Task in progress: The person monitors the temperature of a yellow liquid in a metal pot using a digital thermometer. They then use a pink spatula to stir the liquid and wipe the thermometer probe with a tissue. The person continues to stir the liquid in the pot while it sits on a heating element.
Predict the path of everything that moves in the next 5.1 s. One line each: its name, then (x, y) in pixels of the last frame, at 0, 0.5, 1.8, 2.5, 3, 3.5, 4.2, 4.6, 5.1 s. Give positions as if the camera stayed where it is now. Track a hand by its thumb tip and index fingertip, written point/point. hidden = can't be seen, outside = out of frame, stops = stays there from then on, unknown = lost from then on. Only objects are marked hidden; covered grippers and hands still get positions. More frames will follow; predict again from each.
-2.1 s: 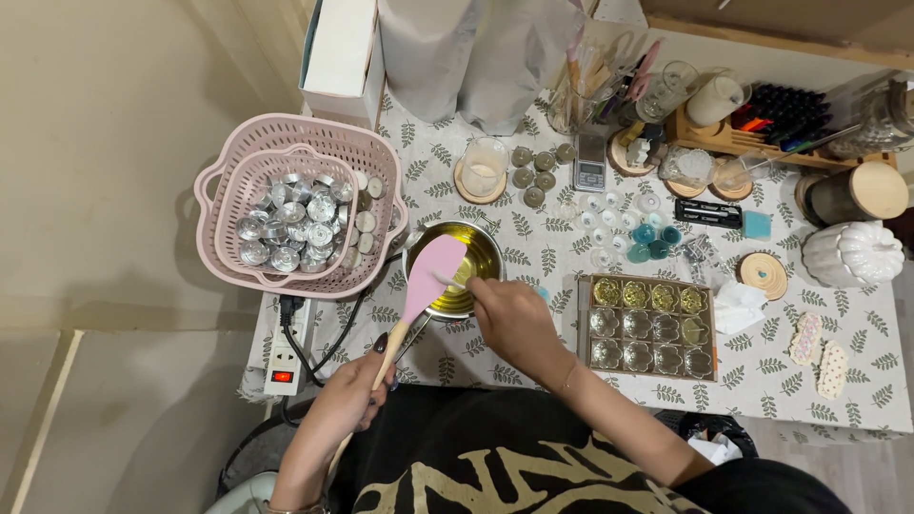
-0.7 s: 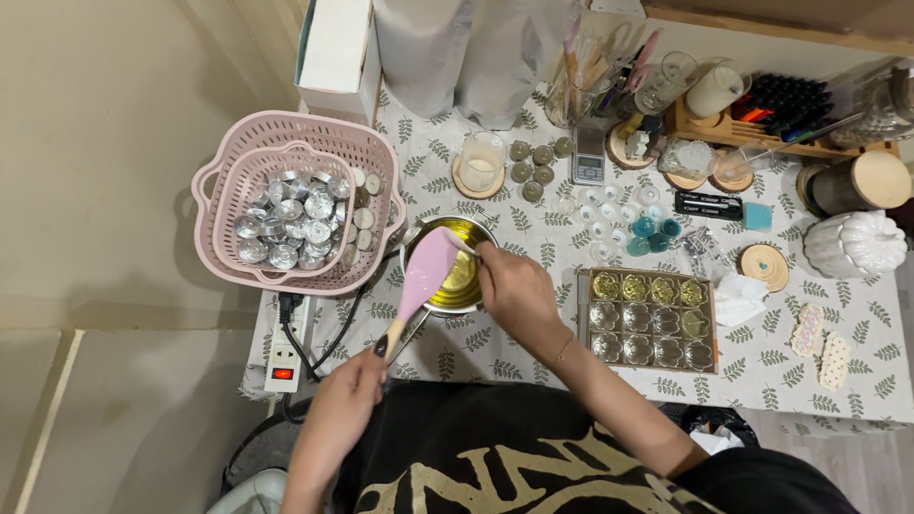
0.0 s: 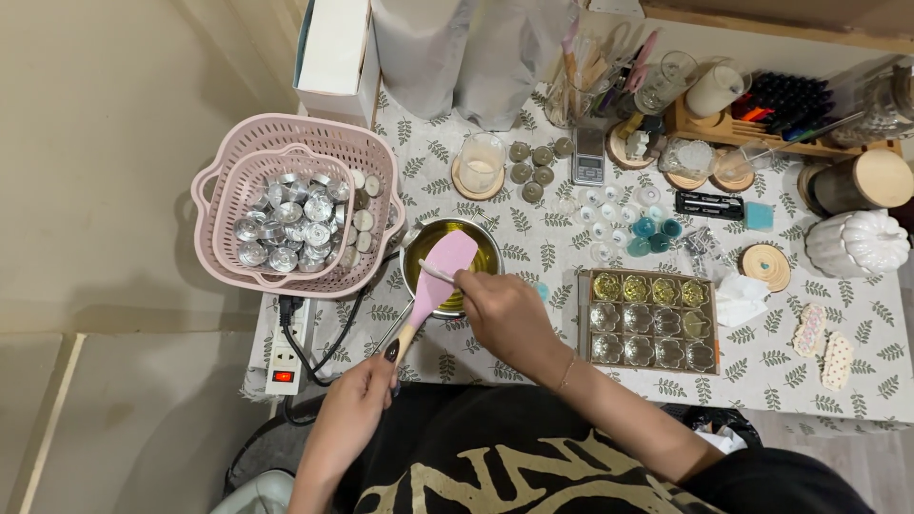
pink silicone spatula with wooden handle: (414, 323) (412, 324) (401, 327) stops
small white plastic spoon: (448, 278) (451, 282) (483, 263) (468, 281) (477, 272) (478, 284) (492, 264) (473, 277) (461, 289)
right hand: (467, 288)/(463, 279) (472, 297)/(464, 286) (494, 280)/(491, 272) (490, 295)/(484, 284) (488, 292)/(483, 279) (497, 298)/(491, 283) (506, 283)/(502, 262) (494, 295)/(486, 277) (489, 303)/(476, 286)

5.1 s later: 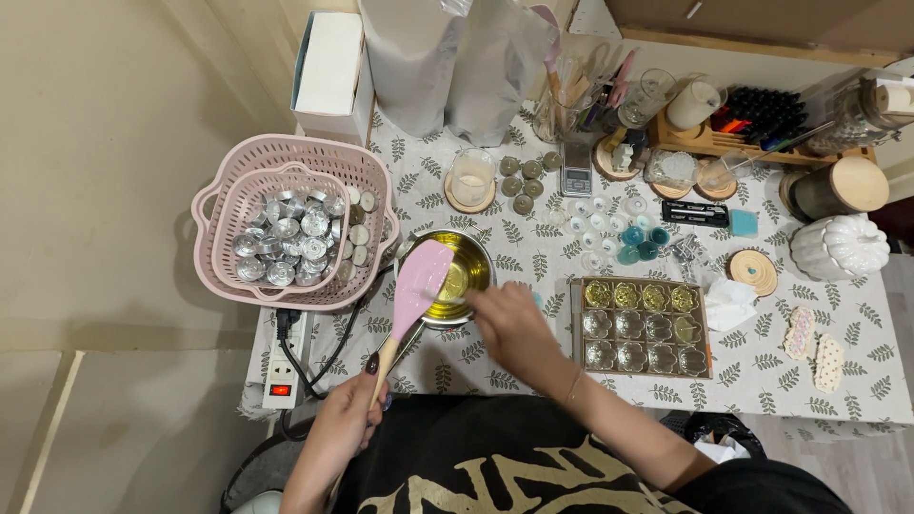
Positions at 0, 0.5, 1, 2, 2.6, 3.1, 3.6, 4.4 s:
pink silicone spatula with wooden handle: (394, 337) (398, 337) (389, 319) (413, 306) stops
small white plastic spoon: (454, 300) (510, 271) (553, 280) (552, 282) (551, 282) (546, 284) (544, 283) (523, 285)
left hand: (369, 375)/(384, 402) (375, 384)/(366, 375) (365, 364)/(355, 343) (392, 349)/(380, 333) (402, 347)/(388, 332) (406, 345)/(392, 330) (408, 347)/(393, 330) (404, 353)/(374, 324)
right hand: (482, 312)/(469, 296) (524, 288)/(521, 272) (563, 299)/(562, 284) (564, 298)/(562, 285) (561, 299)/(557, 289) (556, 300)/(554, 289) (554, 299)/(551, 288) (535, 298)/(531, 287)

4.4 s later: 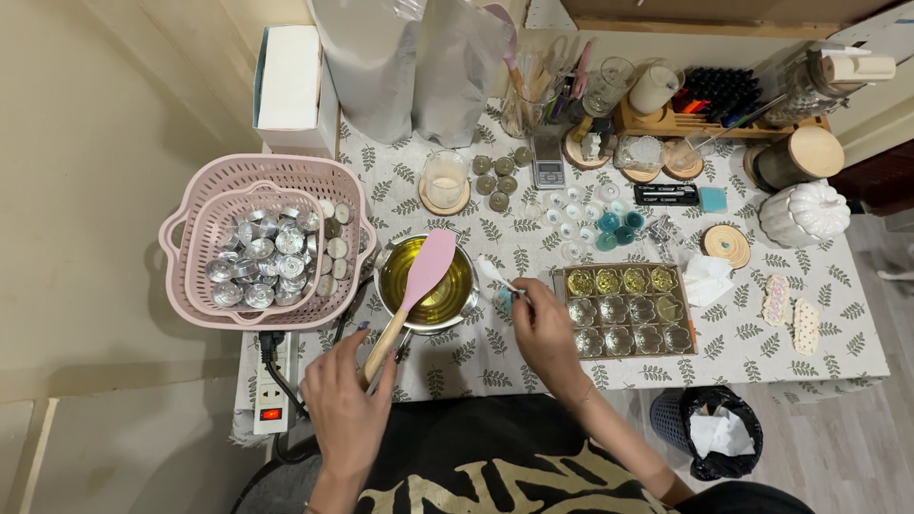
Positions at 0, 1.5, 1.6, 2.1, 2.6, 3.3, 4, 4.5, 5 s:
pink silicone spatula with wooden handle: (401, 313) (436, 298) stops
small white plastic spoon: (507, 284) (669, 273) (667, 269) (564, 292) (505, 288) (457, 262) (491, 259) (538, 261) (540, 255)
white tissue: (708, 280) (732, 238) (700, 227) (618, 233) (541, 223) (486, 206) (514, 219) (567, 207) (565, 217)
left hand: (393, 362)/(359, 336) (679, 286)/(681, 275) (676, 288)/(679, 275) (568, 292)/(571, 279) (508, 288)/(518, 280) (459, 272)/(459, 282) (483, 280)/(481, 283) (536, 296)/(553, 287) (540, 289)/(548, 277)
right hand: (519, 296)/(515, 285) (740, 257)/(732, 247) (707, 243)/(696, 232) (607, 231)/(576, 223) (519, 255)/(502, 239) (473, 233)/(463, 227) (508, 236)/(501, 226) (559, 225)/(551, 220) (553, 243)/(536, 243)

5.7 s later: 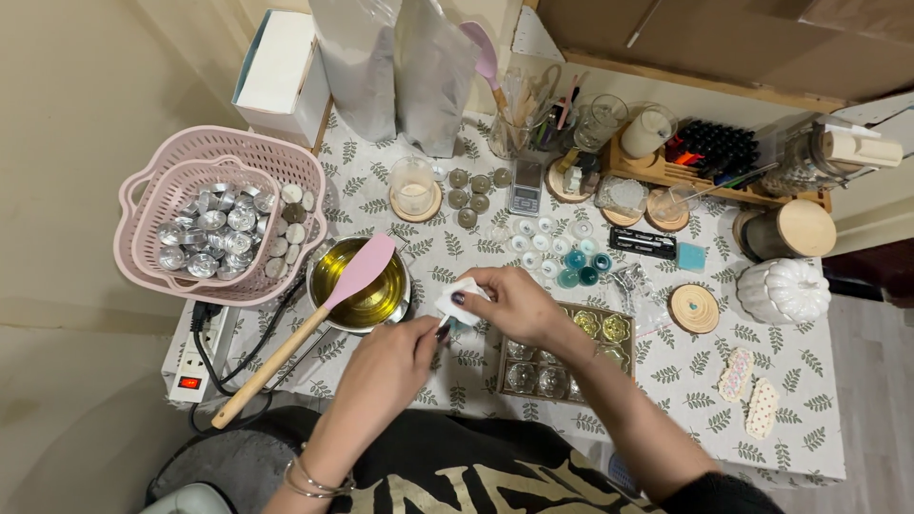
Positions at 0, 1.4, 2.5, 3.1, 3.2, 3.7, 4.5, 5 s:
pink silicone spatula with wooden handle: (324, 308) (324, 308) (324, 308) (324, 308) (324, 308) (332, 314) (343, 304) (342, 303)
small white plastic spoon: (444, 321) (488, 284) (737, 202) (692, 200) (689, 201) (672, 203) stops
white tissue: (461, 300) (588, 296) hidden (689, 216) (653, 225) (444, 279) (446, 283) (443, 298)
left hand: (434, 333)/(438, 330) (488, 301)/(489, 295) (508, 266)/(511, 250) (378, 271)/(376, 247) (302, 302)/(290, 283) (290, 386)/(262, 365) (284, 369)/(283, 353) (297, 364)/(290, 339)
right hand: (464, 302)/(456, 299) (590, 297)/(577, 290) (765, 205)/(766, 207) (714, 181)/(723, 186) (684, 197)/(667, 199) (468, 274)/(453, 266) (470, 279)/(455, 271) (467, 291)/(450, 286)

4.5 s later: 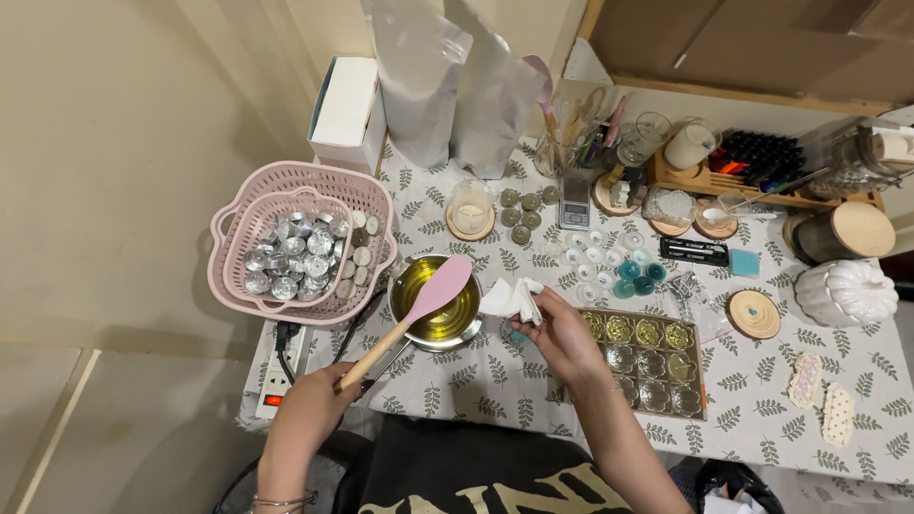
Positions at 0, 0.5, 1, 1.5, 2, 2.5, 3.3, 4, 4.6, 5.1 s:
pink silicone spatula with wooden handle: (406, 323) (407, 323) (405, 324) (406, 327) (414, 330) (395, 323) (454, 300) (475, 301) stops
white tissue: (511, 298) (510, 313) (515, 313) (519, 302) (520, 302) (501, 288) (487, 275) (517, 271) (511, 269) (526, 255)
left hand: (358, 386)/(354, 370) (374, 380)/(364, 355) (373, 378)/(368, 359) (374, 383)/(368, 364) (376, 386)/(373, 365) (367, 386)/(356, 361) (434, 363)/(429, 351) (450, 367)/(445, 355) (446, 366)/(439, 354) (437, 373)/(432, 348)
right hand: (536, 293)/(519, 287) (533, 306)/(515, 302) (537, 307)/(519, 306) (545, 296)/(528, 293) (546, 295)/(528, 290) (526, 293)/(511, 283) (490, 283)/(468, 279) (504, 273)/(495, 264) (505, 274)/(497, 272) (518, 257)/(509, 253)

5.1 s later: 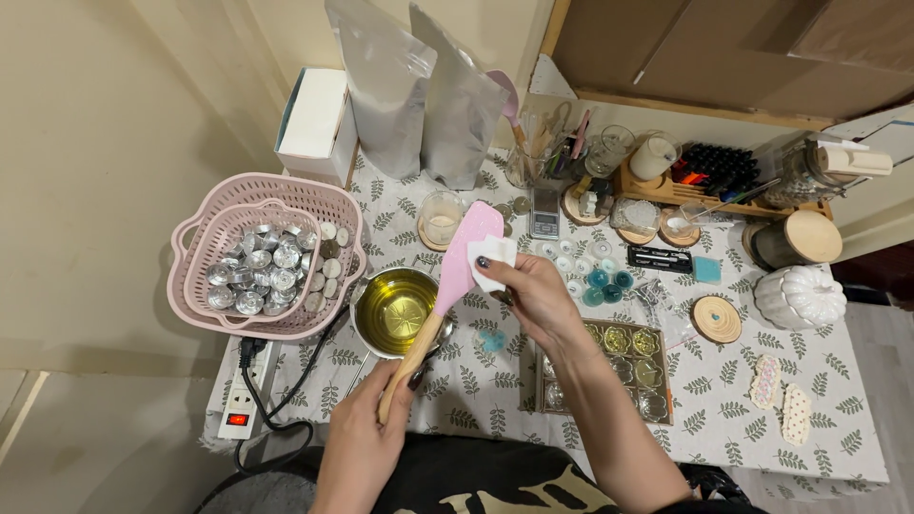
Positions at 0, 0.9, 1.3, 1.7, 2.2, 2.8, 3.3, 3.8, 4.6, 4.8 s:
pink silicone spatula with wooden handle: (436, 314) (414, 332) (385, 325) (415, 326) (423, 327) (430, 319) (445, 318) (450, 323) (437, 336) (410, 347)
white tissue: (493, 263) (515, 200) (477, 248) (445, 266) (472, 295) (490, 278) (494, 267) (504, 272) (523, 235) (548, 201)
left hand: (405, 383)/(401, 359) (377, 400)/(372, 377) (359, 394)/(366, 383) (390, 396)/(383, 375) (391, 395)/(380, 378) (400, 386)/(389, 370) (427, 390)/(415, 353) (420, 396)/(411, 354) (402, 411)/(395, 373) (370, 421)/(367, 377)
right hand: (485, 265)/(476, 262) (509, 206)/(502, 208) (480, 260)/(475, 260) (460, 284)/(444, 278) (489, 292)/(471, 280) (483, 305)/(470, 273) (483, 283)/(472, 277) (491, 284)/(481, 284) (510, 253)/(504, 254) (540, 212)/(533, 211)

